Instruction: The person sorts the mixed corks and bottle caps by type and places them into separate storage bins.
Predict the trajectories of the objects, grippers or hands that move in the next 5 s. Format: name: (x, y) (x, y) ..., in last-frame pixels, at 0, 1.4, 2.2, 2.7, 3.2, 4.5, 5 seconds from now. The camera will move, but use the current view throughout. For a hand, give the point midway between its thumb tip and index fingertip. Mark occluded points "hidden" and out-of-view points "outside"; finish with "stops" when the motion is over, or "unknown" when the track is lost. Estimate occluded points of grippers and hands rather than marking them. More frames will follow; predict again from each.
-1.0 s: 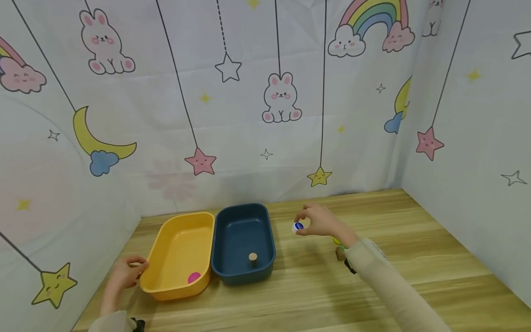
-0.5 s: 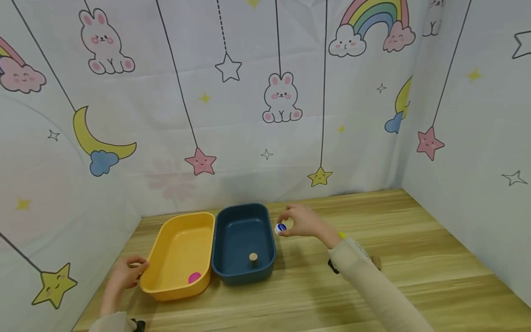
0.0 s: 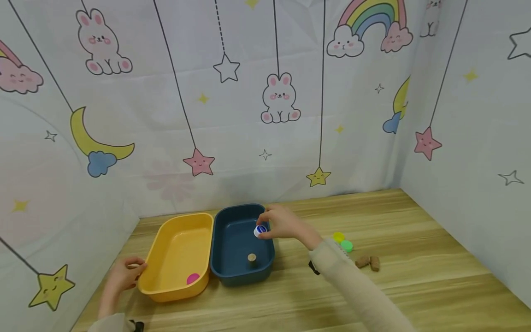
white and blue bottle cap: (261, 231) (209, 240) (193, 250) (189, 252) hidden (207, 246) (207, 246)
right hand: (255, 231) (204, 240) (187, 251) (184, 254) (185, 253) (212, 241) (235, 235)

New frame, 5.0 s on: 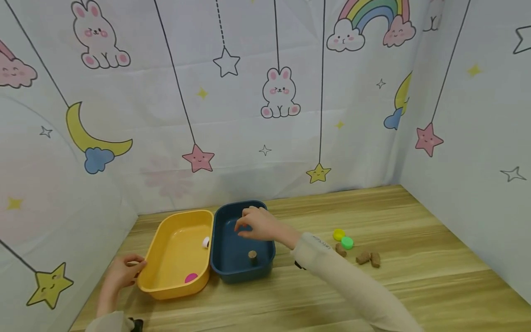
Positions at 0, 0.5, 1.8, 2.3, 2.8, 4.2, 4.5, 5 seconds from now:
right hand: (234, 232) (253, 233) (300, 229) (313, 230) (324, 233) (335, 248) stops

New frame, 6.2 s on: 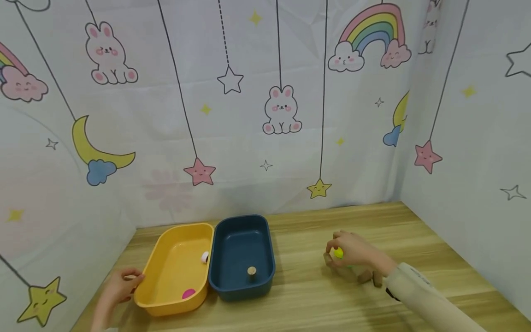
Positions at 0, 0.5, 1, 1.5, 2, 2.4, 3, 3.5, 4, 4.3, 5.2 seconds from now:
brown cork: (329, 259) (302, 251) (292, 248) (281, 247) (272, 242) (263, 243) (256, 245) (253, 248) stops
right hand: (323, 258) (299, 249) (287, 246) (278, 244) (268, 241) (261, 241) (253, 244) (249, 248) stops

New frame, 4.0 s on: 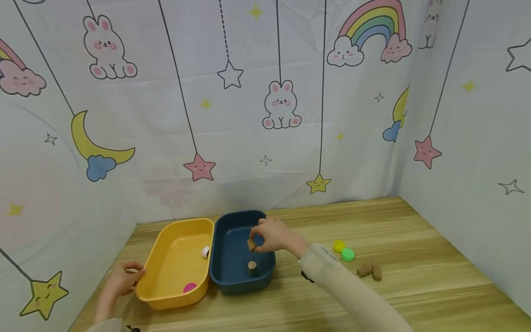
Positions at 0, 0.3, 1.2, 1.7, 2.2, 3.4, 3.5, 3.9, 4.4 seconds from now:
right hand: (248, 245) (248, 246) (246, 246) (247, 245) (249, 242) (279, 236) (284, 237) (299, 238) (315, 237)

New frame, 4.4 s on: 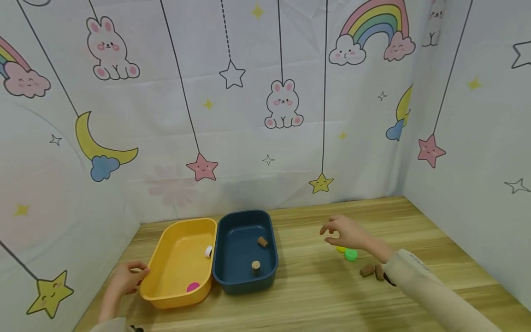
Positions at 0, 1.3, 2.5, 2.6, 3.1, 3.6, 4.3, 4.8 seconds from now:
yellow bottle cap: (341, 248) (341, 248) (341, 244) (341, 243) (341, 243) (342, 244) (340, 245) (327, 239)
right hand: (317, 237) (331, 239) (330, 243) (331, 244) (333, 245) (336, 245) (333, 244) (319, 238)

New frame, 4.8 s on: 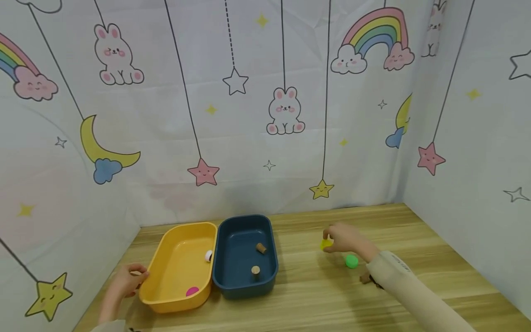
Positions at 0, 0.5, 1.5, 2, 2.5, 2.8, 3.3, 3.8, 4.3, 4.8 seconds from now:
yellow bottle cap: (327, 244) (305, 240) (264, 242) (238, 247) (216, 254) (202, 263) (191, 268) (173, 292) stops
right hand: (319, 244) (297, 240) (260, 241) (234, 247) (211, 252) (198, 259) (187, 266) (183, 269) (191, 267) (223, 254)

